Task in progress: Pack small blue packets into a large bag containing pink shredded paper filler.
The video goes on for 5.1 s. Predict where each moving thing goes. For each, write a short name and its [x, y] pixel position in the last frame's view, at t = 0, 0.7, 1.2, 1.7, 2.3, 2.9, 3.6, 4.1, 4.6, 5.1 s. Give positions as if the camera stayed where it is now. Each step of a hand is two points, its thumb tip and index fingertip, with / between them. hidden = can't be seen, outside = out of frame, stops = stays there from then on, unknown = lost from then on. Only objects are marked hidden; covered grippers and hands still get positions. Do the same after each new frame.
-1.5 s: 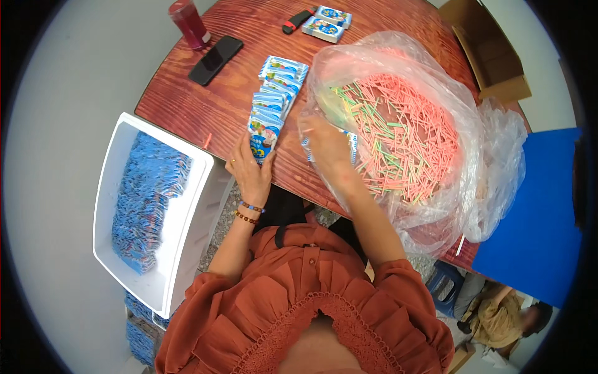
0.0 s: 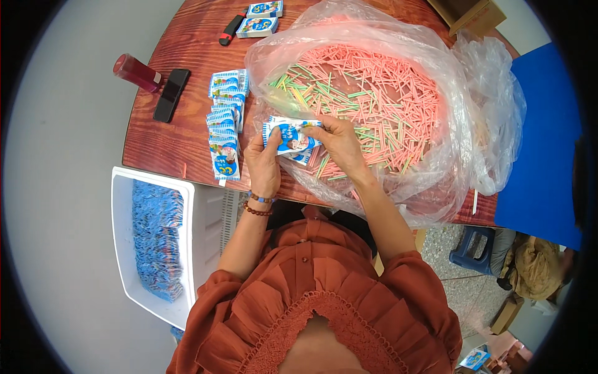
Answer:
small blue and white packet: [292, 137] [290, 138] [285, 137] [282, 137] [286, 129] [297, 121] [295, 119] [278, 113] [225, 164] [225, 165]
small blue and white packet: [301, 156] [301, 156] [301, 156] [301, 156] [301, 156] [301, 156] [301, 156] [301, 156] [301, 156] [289, 140]
bunch of pink and green sticks: hidden hidden hidden hidden [337, 67] [358, 98] [317, 102] hidden hidden hidden
left hand: [275, 131]/[281, 127] [267, 132]/[280, 134] [264, 135]/[277, 135] [263, 134]/[274, 134] [265, 127]/[276, 129] [274, 121]/[289, 121] [278, 119]/[291, 111] [261, 123]/[273, 109] [222, 179]/[208, 170] [237, 175]/[212, 167]
right hand: [306, 131]/[301, 125] [302, 152]/[303, 146] [297, 89]/[302, 82] [295, 80]/[297, 79] [339, 56]/[332, 54] [367, 92]/[360, 85] [325, 108]/[316, 95] [288, 127]/[292, 113] [234, 159]/[238, 162] [299, 131]/[307, 124]

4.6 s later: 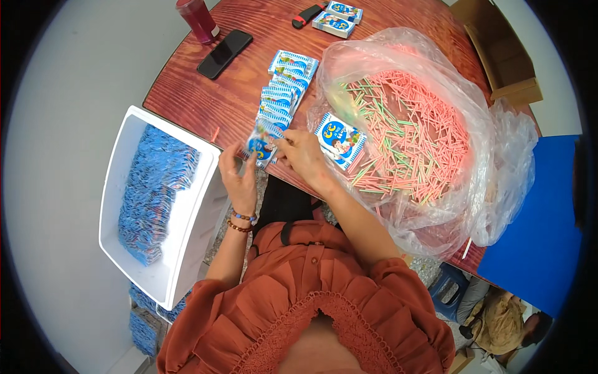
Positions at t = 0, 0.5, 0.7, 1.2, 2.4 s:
left hand: [254, 156]/[242, 143] [269, 157]/[246, 140] [279, 151]/[261, 133] [329, 129]/[320, 115] [321, 125]/[326, 125]
right hand: [275, 140]/[277, 145] [344, 136]/[354, 133] [346, 134]/[354, 135] [349, 133]/[353, 132] [346, 136]/[342, 137]

